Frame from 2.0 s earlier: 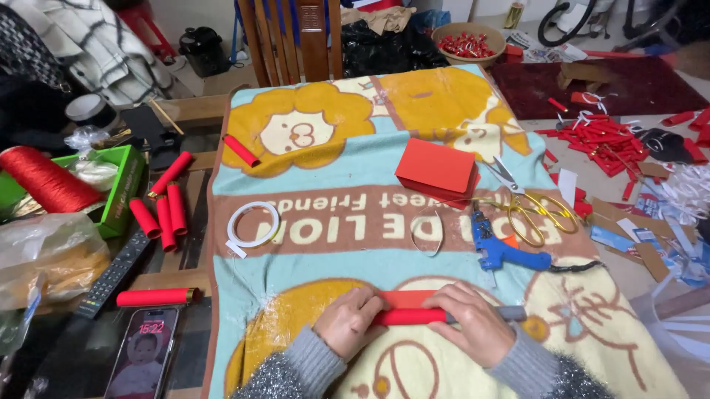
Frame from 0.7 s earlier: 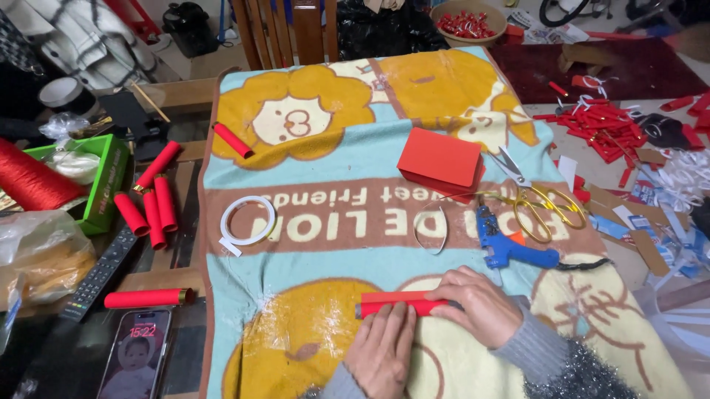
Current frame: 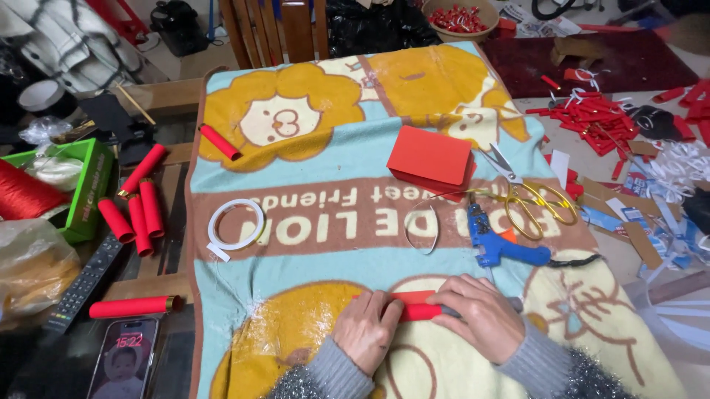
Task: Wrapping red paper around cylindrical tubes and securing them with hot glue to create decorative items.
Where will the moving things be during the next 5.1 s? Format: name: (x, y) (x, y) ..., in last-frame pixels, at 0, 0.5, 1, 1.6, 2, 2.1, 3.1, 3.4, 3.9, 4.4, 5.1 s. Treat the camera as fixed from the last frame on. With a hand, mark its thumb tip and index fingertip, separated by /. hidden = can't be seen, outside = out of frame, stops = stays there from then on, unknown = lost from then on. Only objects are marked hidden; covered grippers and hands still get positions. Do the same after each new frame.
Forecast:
gray cylindrical rod: (442, 309) (455, 308) (436, 307) (435, 305) (429, 303) (431, 303) (427, 304) (433, 305) (434, 306) (431, 296) (431, 295)
red paper sheet: (406, 307) (400, 307) (398, 304) (396, 305) (392, 303) (393, 302) (390, 303) (395, 304) (395, 305) (395, 297) (395, 296)
blue hot glue gun: (497, 246) (497, 246) (497, 246) (501, 245) (554, 261) (474, 281) (428, 290) (463, 288) (493, 285) (532, 271) (545, 281)
left hand: (389, 307)/(393, 305) (391, 312)/(393, 304) (402, 324)/(408, 304) (404, 334)/(408, 308) (399, 331)/(405, 307) (401, 334)/(406, 309) (403, 325)/(405, 306) (401, 334)/(407, 308) (409, 344)/(406, 310) (418, 334)/(403, 288) (436, 368)/(430, 328)
right hand: (432, 320)/(430, 303) (464, 318)/(460, 299) (425, 315)/(426, 300) (522, 265)/(509, 230) (541, 285)/(523, 231) (483, 304)/(452, 263) (433, 305)/(416, 277) (472, 302)/(457, 278) (498, 303)/(486, 274) (535, 298)/(515, 255) (416, 302)/(405, 283)

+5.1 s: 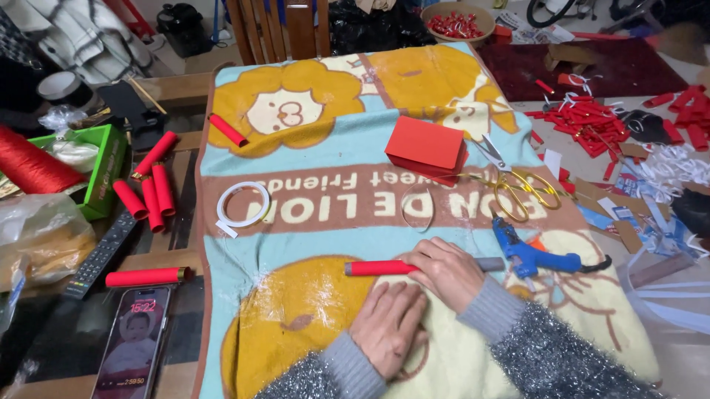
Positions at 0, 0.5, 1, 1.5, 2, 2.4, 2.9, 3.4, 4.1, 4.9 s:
gray cylindrical rod: (424, 267) (409, 266) (373, 240) (399, 207) (400, 202) (416, 208) (408, 252) (384, 246) (368, 241) (349, 226)
red paper sheet: (390, 268) (374, 265) (339, 240) (380, 182) (409, 172) (429, 190) (416, 222) (385, 213) (361, 205) (344, 197)
gold foil tape strip: (485, 181) (485, 181) (485, 181) (485, 181) (485, 181) (485, 181) (485, 181) (479, 177) (476, 196) (473, 199)
white tape backing strip: (418, 209) (418, 209) (418, 209) hidden hidden hidden hidden (420, 206) (383, 191) (385, 163)
left hand: (427, 329)/(423, 294) (447, 376)/(452, 314) (447, 374)/(428, 341) (434, 338)/(435, 309) (409, 214)/(403, 203) (410, 227)/(412, 211) (406, 219)/(425, 234) (378, 203)/(393, 214) (351, 195)/(371, 188) (333, 194)/(348, 179)
right hand: (410, 274)/(400, 257) (393, 275)/(389, 258) (355, 246)/(354, 230) (396, 200)/(392, 185) (401, 206)/(399, 177) (433, 187)/(430, 167) (424, 192)/(414, 182) (484, 156)/(471, 164) (399, 191)/(401, 187) (402, 198)/(391, 186)

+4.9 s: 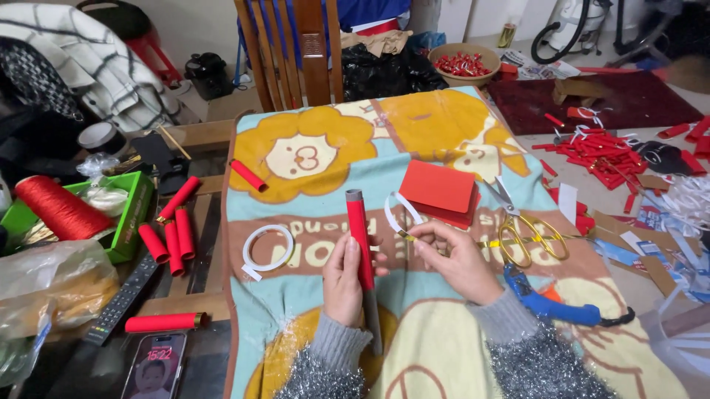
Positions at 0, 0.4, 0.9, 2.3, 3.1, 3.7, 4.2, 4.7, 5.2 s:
gray cylindrical rod: (365, 273) (375, 273) (385, 270) (382, 273) (401, 275) (402, 278) (371, 292) (391, 306) (398, 306)
red paper sheet: (361, 244) (373, 247) (388, 246) (385, 243) (413, 254) (413, 255) (376, 270) (394, 284) (401, 286)
gold foil tape strip: (488, 243) (492, 244) (495, 244) (497, 243) (468, 248) (468, 250) (424, 243) stops
white tape backing strip: (399, 208) (410, 211) (450, 282) (438, 271) (457, 278) (454, 278) (443, 238) stops
left hand: (350, 242)/(364, 226) (368, 247)/(381, 232) (383, 245)/(397, 232) (386, 231)/(393, 209) (424, 250)/(434, 222) (431, 247)/(429, 226) (382, 234)/(390, 216) (396, 243)/(412, 237) (413, 247)/(416, 238)
right hand: (417, 245)/(406, 234) (413, 247)/(411, 243) (415, 250)/(422, 239) (423, 240)/(422, 214) (445, 249)/(441, 240) (443, 249)/(441, 245) (461, 250)/(457, 246) (452, 239)/(451, 235) (451, 242)/(452, 239)

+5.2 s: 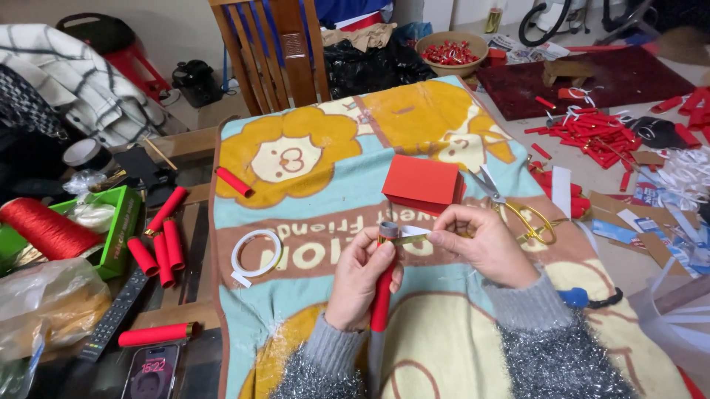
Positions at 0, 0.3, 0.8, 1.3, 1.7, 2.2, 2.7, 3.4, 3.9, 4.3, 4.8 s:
gray cylindrical rod: (380, 304) (376, 304) (381, 307) (394, 313) (399, 315) (397, 317) (397, 320) (403, 315) (412, 321) (412, 324) (408, 316)
red paper sheet: (383, 284) (377, 277) (382, 283) (392, 286) (395, 284) (394, 285) (395, 289) (399, 288) (407, 293) (407, 297) (401, 286)
gold-handled scissors: (508, 207) (508, 207) (508, 207) (508, 207) (508, 207) (508, 207) (500, 213) (475, 346) (427, 321) (428, 314) (496, 225)
gold foil tape strip: (413, 236) (410, 234) (408, 237) (409, 239) (410, 237) (435, 237) (440, 240) (455, 245) (458, 239) (460, 239) (433, 242)
white tape backing strip: (415, 231) (415, 227) (411, 229) (415, 234) (450, 266) (430, 302) stops
left hand: (391, 244)/(396, 234) (366, 232)/(393, 231) (372, 233)/(387, 241) (385, 236)/(395, 248) (387, 239)/(398, 240) (386, 242)/(396, 244) (389, 244)/(397, 248) (387, 242)/(394, 251) (394, 247)/(400, 257) (393, 248)/(402, 256) (379, 243)/(400, 238)
right hand: (430, 235)/(431, 233) (440, 233)/(442, 231) (432, 236)/(440, 238) (423, 234)/(430, 240) (423, 233)/(430, 240) (560, 317)/(549, 287) (499, 234)/(505, 208) (482, 350)/(455, 333) (427, 337)/(412, 320) (421, 332)/(414, 301) (490, 259)/(508, 222)

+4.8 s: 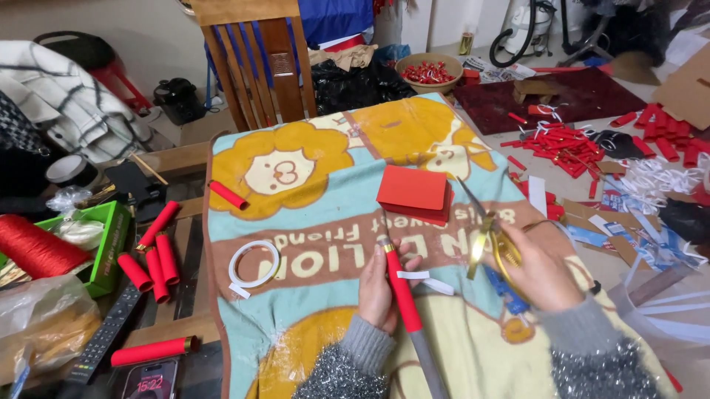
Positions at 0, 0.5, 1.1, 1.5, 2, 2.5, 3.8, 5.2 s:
gray cylindrical rod: (409, 316) (400, 313) (409, 314) (417, 265) (557, 149) (528, 209) (419, 271) (444, 336)
red paper sheet: (401, 288) (389, 285) (383, 280) (163, 249) (194, 245) stops
gold-handled scissors: (487, 226) (504, 237) stops
white tape backing strip: (433, 284) (433, 284) (433, 284) (416, 287) (542, 188) (546, 196) (529, 214) (529, 214)
red paper sheet: (413, 187) (413, 187) (413, 187) (413, 187) (412, 186) (411, 185) (388, 324) (403, 323)
left hand: (379, 247)/(398, 242) (363, 242)/(385, 233) (379, 244)/(381, 238) (148, 213)/(153, 220) (380, 216)/(388, 193) (378, 215)/(389, 209) (375, 345)/(385, 333) (398, 329)/(404, 322)
right hand: (483, 258)/(497, 224) (470, 284)/(463, 264) (409, 343)/(414, 338) (434, 291)/(433, 273) (551, 185)/(567, 165) (527, 237)/(528, 220) (436, 296)/(420, 252) (464, 347)/(458, 327)

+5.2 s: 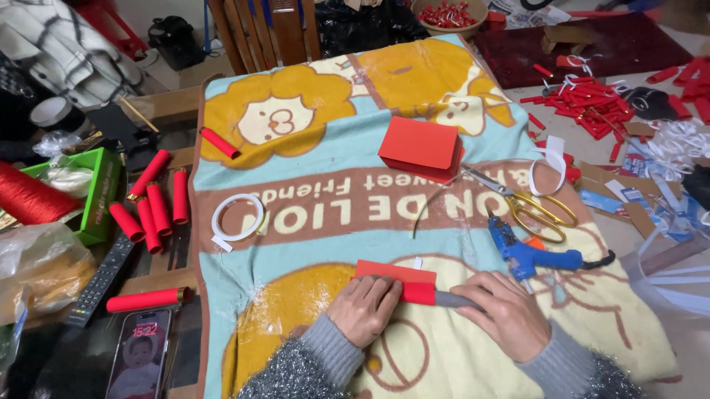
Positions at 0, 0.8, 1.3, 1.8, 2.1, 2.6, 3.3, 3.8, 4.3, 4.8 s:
gray cylindrical rod: (438, 298) (439, 290) (433, 290) (431, 286) (434, 289) (434, 292) (430, 285) (428, 282) (426, 278) (424, 275)
blue hot glue gun: (527, 255) (527, 255) (527, 255) (527, 255) (527, 255) (527, 255) (527, 255) (527, 255) (524, 252) (570, 195)
red paper sheet: (395, 284) (395, 285) (392, 287) (391, 282) (392, 286) (391, 289) (388, 284) (389, 282) (387, 276) (383, 273)
left hand: (390, 290)/(397, 283) (390, 286)/(393, 286) (365, 299)/(368, 284) (366, 301)/(366, 283) (363, 300)/(364, 285) (361, 309)/(365, 290) (367, 303)/(361, 285) (399, 318)/(401, 286) (402, 310)/(397, 278) (409, 315)/(396, 281)
right hand: (459, 310)/(454, 290) (439, 304)/(434, 278) (420, 300)/(419, 285) (422, 296)/(422, 282) (449, 302)/(446, 270) (458, 300)/(455, 283) (415, 293)/(418, 283) (415, 290)/(410, 277) (543, 270)/(541, 238) (571, 215)/(585, 197)

